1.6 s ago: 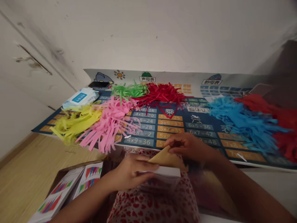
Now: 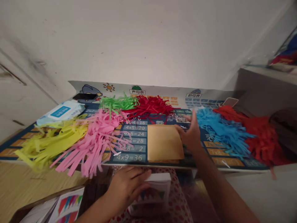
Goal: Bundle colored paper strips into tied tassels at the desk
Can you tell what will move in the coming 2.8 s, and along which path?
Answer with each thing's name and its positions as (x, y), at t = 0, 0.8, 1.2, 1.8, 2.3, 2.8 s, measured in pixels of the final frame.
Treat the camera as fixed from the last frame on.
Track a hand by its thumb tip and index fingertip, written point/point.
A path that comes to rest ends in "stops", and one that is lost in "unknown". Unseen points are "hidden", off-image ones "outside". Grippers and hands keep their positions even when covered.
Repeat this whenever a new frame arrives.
stack of white printed cards: (152, 191) (185, 181) (184, 167) (185, 168) (185, 169) (182, 168)
left hand: (148, 182)/(152, 170) (176, 184)/(181, 182) (175, 174)/(182, 170) (171, 174)/(181, 170) (170, 177)/(178, 172) (169, 176)/(182, 171)
right hand: (175, 126)/(190, 111) (193, 183)/(206, 157) unknown

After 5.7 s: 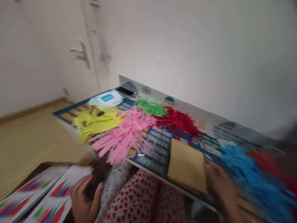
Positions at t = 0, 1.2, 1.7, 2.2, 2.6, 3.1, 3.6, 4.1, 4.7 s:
tan glossy paper sheets: (187, 165) (179, 150) (175, 148) (178, 164) (181, 160) (177, 161) (181, 161) (176, 176) (183, 183)
left hand: (103, 180)/(96, 175) (164, 154)/(163, 142) (154, 161)/(152, 146) (165, 149)/(158, 134) (168, 154)/(167, 144) (168, 157)/(164, 144) (166, 157)/(165, 149) (167, 153)/(164, 156) (187, 175)/(188, 177)
right hand: (207, 161)/(208, 161) (203, 161)/(192, 149) (197, 167)/(187, 153) (199, 163)/(193, 155) (198, 166)/(193, 155) (196, 163)/(192, 153) (198, 168)/(193, 158) (206, 170)/(198, 171) (190, 174)/(185, 180)

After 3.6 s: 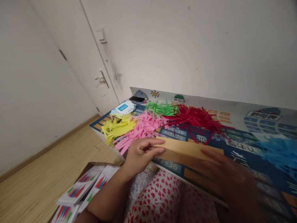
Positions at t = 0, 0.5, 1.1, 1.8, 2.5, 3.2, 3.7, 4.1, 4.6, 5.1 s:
tan glossy paper sheets: (186, 155) (180, 168) (189, 176) (181, 177) (181, 173) (180, 173) (182, 171) (179, 158) (179, 171) (173, 181)
left hand: (164, 150)/(164, 143) (164, 146)/(164, 149) (188, 166)/(190, 169) (172, 154)/(169, 159) (168, 151)/(166, 154) (166, 148)/(164, 152) (163, 137)/(164, 145) (160, 136)/(162, 137) (160, 133)/(161, 141) (157, 135)/(159, 143)
right hand: (204, 161)/(199, 152) (209, 162)/(204, 164) (193, 166)/(189, 172) (204, 171)/(207, 187) (204, 168)/(195, 165) (204, 164)/(202, 172) (205, 151)/(200, 154) (201, 148)/(194, 151) (200, 152)/(195, 160) (202, 161)/(197, 168)

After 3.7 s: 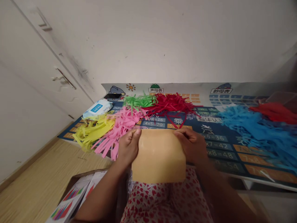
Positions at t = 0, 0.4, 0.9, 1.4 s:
tan glossy paper sheets: (159, 155) (156, 145) (156, 157) (152, 167)
left hand: (138, 130)/(141, 137) (135, 130)/(139, 131) (133, 127)/(137, 134) (129, 130)/(134, 137)
right hand: (175, 132)/(173, 136) (172, 131)/(169, 135) (171, 135)/(170, 142) (173, 142)/(172, 149)

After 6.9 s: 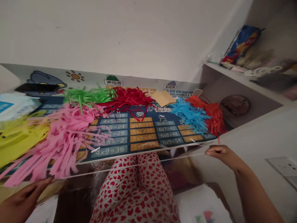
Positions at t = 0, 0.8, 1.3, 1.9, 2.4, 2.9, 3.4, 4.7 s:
orange fringed tissue sheet: hidden hidden (199, 99) (175, 100) (130, 96) (131, 120) (141, 129) (142, 131)
right hand: (205, 151)/(207, 155) (202, 129)/(200, 131) (212, 99)/(214, 98) (171, 85)/(169, 87) (114, 126)/(122, 104) unknown

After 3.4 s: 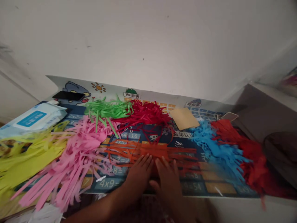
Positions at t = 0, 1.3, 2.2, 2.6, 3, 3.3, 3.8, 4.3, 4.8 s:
left hand: (149, 170)/(153, 162) (146, 149)/(142, 153) (147, 160)/(147, 158) (148, 154)/(149, 154) (146, 150)/(146, 152) (147, 147)/(143, 152) (147, 148)/(149, 148) (150, 151)/(151, 153) (145, 158)/(148, 159)
right hand: (158, 177)/(162, 160) (165, 152)/(165, 158) (168, 161)/(165, 159) (163, 155)/(162, 150) (165, 155)/(165, 157) (164, 153)/(167, 158) (165, 153)/(166, 153) (160, 153)/(158, 150) (168, 162)/(163, 157)

